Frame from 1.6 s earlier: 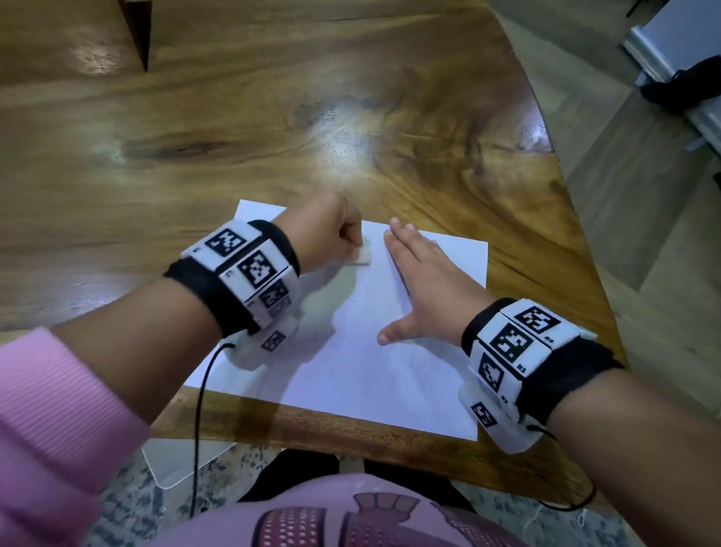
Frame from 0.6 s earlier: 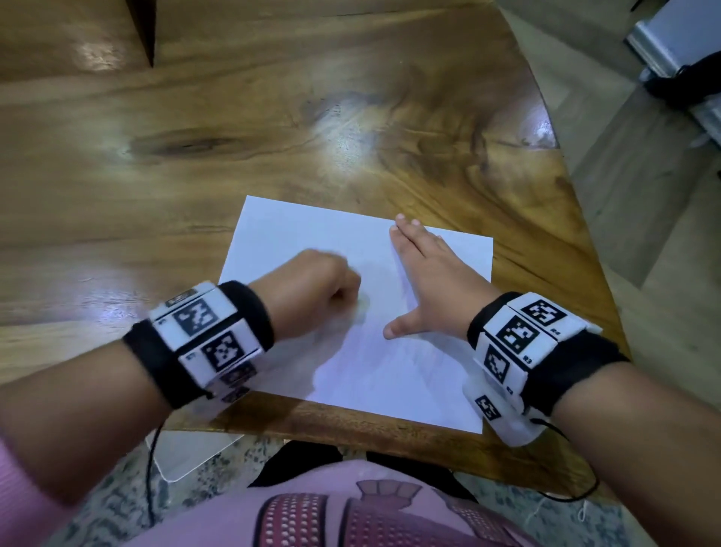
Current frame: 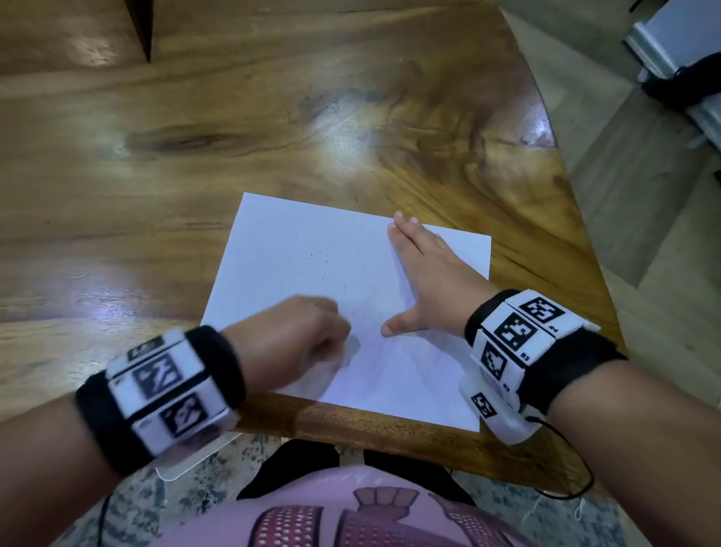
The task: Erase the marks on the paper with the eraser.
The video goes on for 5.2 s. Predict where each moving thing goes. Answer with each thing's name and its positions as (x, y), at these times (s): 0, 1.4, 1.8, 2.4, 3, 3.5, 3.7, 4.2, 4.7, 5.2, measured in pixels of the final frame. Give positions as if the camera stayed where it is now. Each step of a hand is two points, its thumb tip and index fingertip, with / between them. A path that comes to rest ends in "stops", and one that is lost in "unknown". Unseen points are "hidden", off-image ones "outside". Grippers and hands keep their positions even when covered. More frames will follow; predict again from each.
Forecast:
small white eraser: (338, 355) (363, 312) (380, 270) (378, 297) (404, 251) (378, 348) (380, 295) (385, 299) (391, 326) (373, 380)
left hand: (327, 349)/(321, 358) (354, 303)/(358, 300) (380, 259)/(385, 259) (375, 286)/(377, 288) (399, 239)/(402, 238) (367, 340)/(362, 347) (376, 293)/(375, 297) (375, 285)/(379, 292) (381, 316)/(380, 323) (361, 372)/(356, 380)
right hand: (376, 333)/(390, 218) (410, 326)/(416, 221) (410, 328)/(417, 221) (410, 327)/(418, 220) (412, 327)/(418, 222) (413, 338)/(419, 222) stops

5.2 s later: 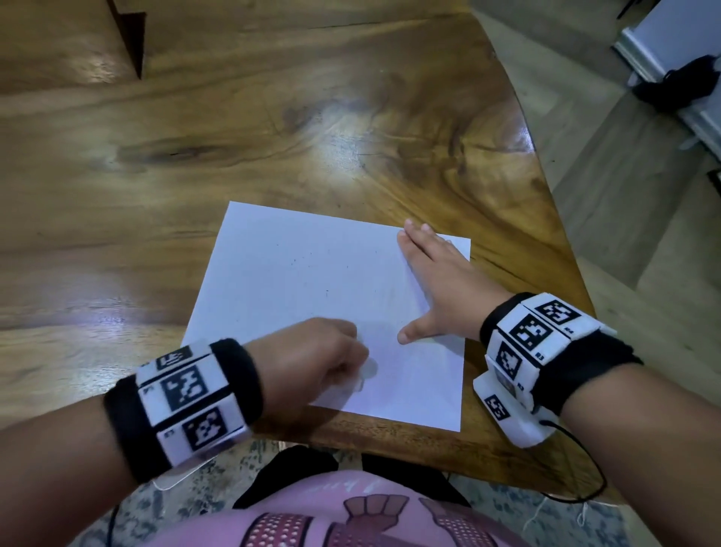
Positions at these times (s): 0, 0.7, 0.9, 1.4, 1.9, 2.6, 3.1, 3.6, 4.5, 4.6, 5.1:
small white eraser: (354, 381) (343, 340) (338, 368) (371, 308) (368, 380) (394, 275) (390, 286) (392, 255) (403, 241) (403, 282) (399, 344)
left hand: (343, 374)/(338, 382) (335, 330)/(331, 341) (323, 353)/(325, 364) (363, 301)/(364, 308) (369, 367)/(354, 379) (391, 268)/(394, 267) (388, 276)/(391, 276) (381, 247)/(385, 250) (398, 235)/(399, 233) (394, 272)/(396, 275) (385, 335)/(383, 345)
right hand: (392, 340)/(399, 227) (393, 339)/(399, 227) (393, 338)/(399, 226) (393, 339)/(398, 227) (393, 338)/(400, 226) (410, 341)/(425, 230) (411, 350)/(425, 229) stops

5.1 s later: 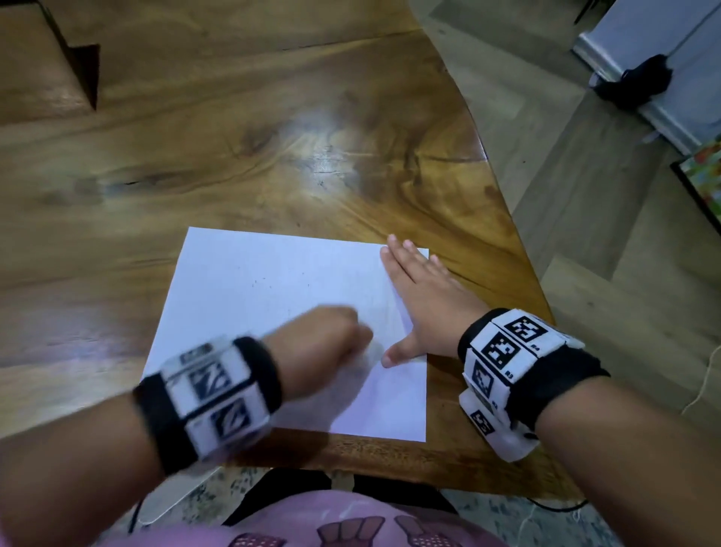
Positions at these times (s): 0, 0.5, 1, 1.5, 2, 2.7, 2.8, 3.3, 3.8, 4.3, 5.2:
small white eraser: (360, 359) (340, 408) (342, 375) (368, 347) (356, 390) (340, 402) (332, 400) (334, 379) (375, 317) (378, 314) (374, 327)
left hand: (347, 351)/(343, 361) (333, 403)/(324, 413) (335, 365)/(329, 377) (354, 340)/(360, 346) (353, 376)/(339, 389) (326, 391)/(322, 401) (322, 386)/(318, 398) (322, 370)/(322, 380) (367, 302)/(372, 306) (372, 300)/(376, 303) (369, 315)/(370, 319)
right hand: (376, 363)/(383, 243) (376, 363)/(383, 243) (375, 364)/(382, 244) (376, 363)/(383, 243) (376, 364)/(383, 244) (376, 364)/(383, 245) (376, 364)/(383, 244) (400, 370)/(411, 252) (401, 379)/(412, 253) (396, 386)/(413, 254) (395, 384)/(413, 253)

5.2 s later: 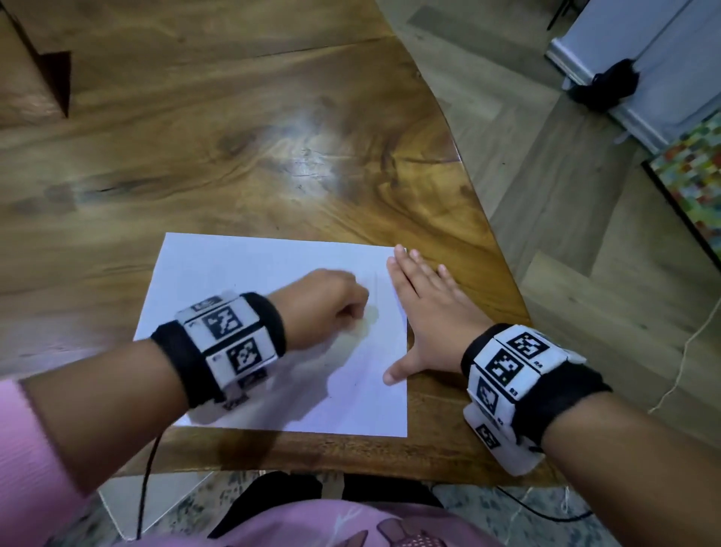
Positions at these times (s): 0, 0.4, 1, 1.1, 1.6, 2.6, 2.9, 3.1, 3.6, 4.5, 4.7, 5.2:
small white eraser: (354, 326) (357, 390) (355, 386) (354, 376) (372, 316) (359, 373) (364, 338) (375, 289) (372, 263) (371, 270) (364, 356) (378, 368)
left hand: (349, 315)/(350, 318) (344, 371)/(344, 379) (346, 374)/(340, 384) (346, 361)/(346, 369) (363, 302)/(365, 309) (347, 362)/(350, 372) (354, 322)/(359, 330) (367, 276)/(373, 280) (369, 252)/(376, 246) (367, 259)/(372, 259) (360, 342)/(358, 349) (376, 354)/(379, 360)
right hand: (376, 381)/(391, 253) (376, 381)/(391, 253) (377, 382)/(391, 253) (377, 382)/(391, 253) (377, 381)/(390, 253) (377, 381)/(391, 253) (378, 381)/(391, 252) (377, 379)/(390, 253) (378, 385)/(391, 252) (377, 387)/(392, 252) (381, 390)/(392, 252) (382, 397)/(392, 254)

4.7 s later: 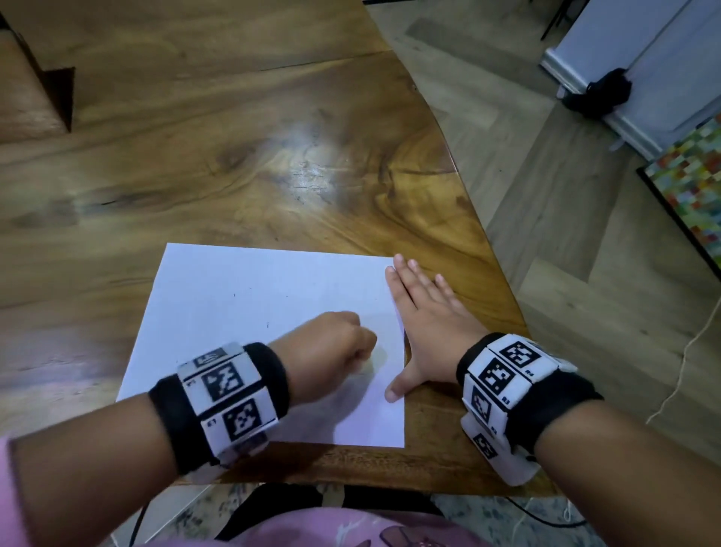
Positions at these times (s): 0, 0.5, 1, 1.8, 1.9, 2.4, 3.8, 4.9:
small white eraser: (363, 367) (376, 378) (376, 348) (369, 341) (368, 359) (359, 358) (329, 281) (348, 314)
left hand: (358, 352)/(356, 359) (375, 364)/(377, 370) (374, 335)/(376, 340) (363, 332)/(368, 337) (355, 346)/(359, 353) (347, 345)/(348, 355) (322, 271)/(329, 271) (344, 294)/(353, 299)
right hand: (380, 401)/(390, 263) (381, 407)/(389, 264) (380, 407)/(389, 264) (380, 408)/(389, 265) (380, 408)/(389, 265) (381, 407)/(388, 264) (384, 406)/(371, 272) (384, 406)/(374, 268)

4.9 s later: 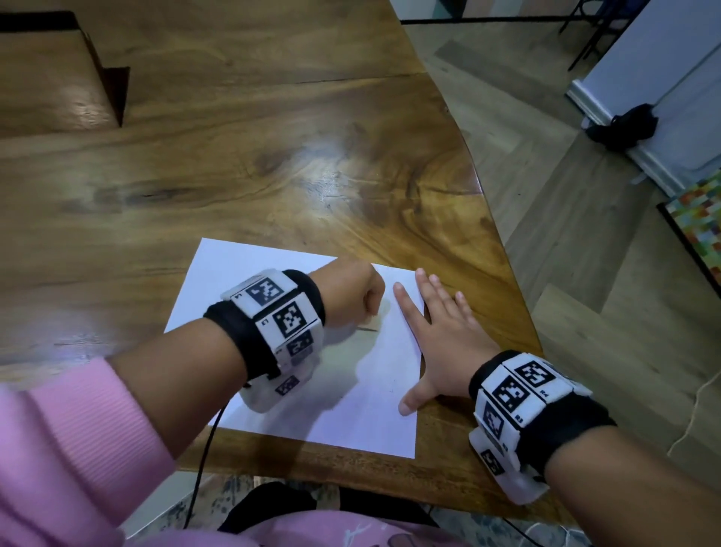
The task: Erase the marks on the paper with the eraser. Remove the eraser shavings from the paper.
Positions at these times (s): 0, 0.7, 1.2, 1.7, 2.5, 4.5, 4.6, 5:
small white eraser: (368, 323) (259, 222) (254, 222) (254, 222) (254, 222) hidden hidden hidden
white sheet of paper: (291, 342) (291, 342) (297, 342) (293, 343) (280, 340) outside outside hidden
left hand: (367, 303)/(375, 308) (258, 216)/(266, 218) (217, 307)/(166, 284) (210, 319)/(166, 301) (172, 315)/(169, 292) unknown
right hand: (397, 415)/(397, 280) (393, 414)/(396, 278) (384, 323)/(417, 270) (382, 319)/(403, 279) (377, 298)/(373, 284) (109, 524)/(77, 513) (122, 526)/(101, 506) (158, 492)/(146, 471)

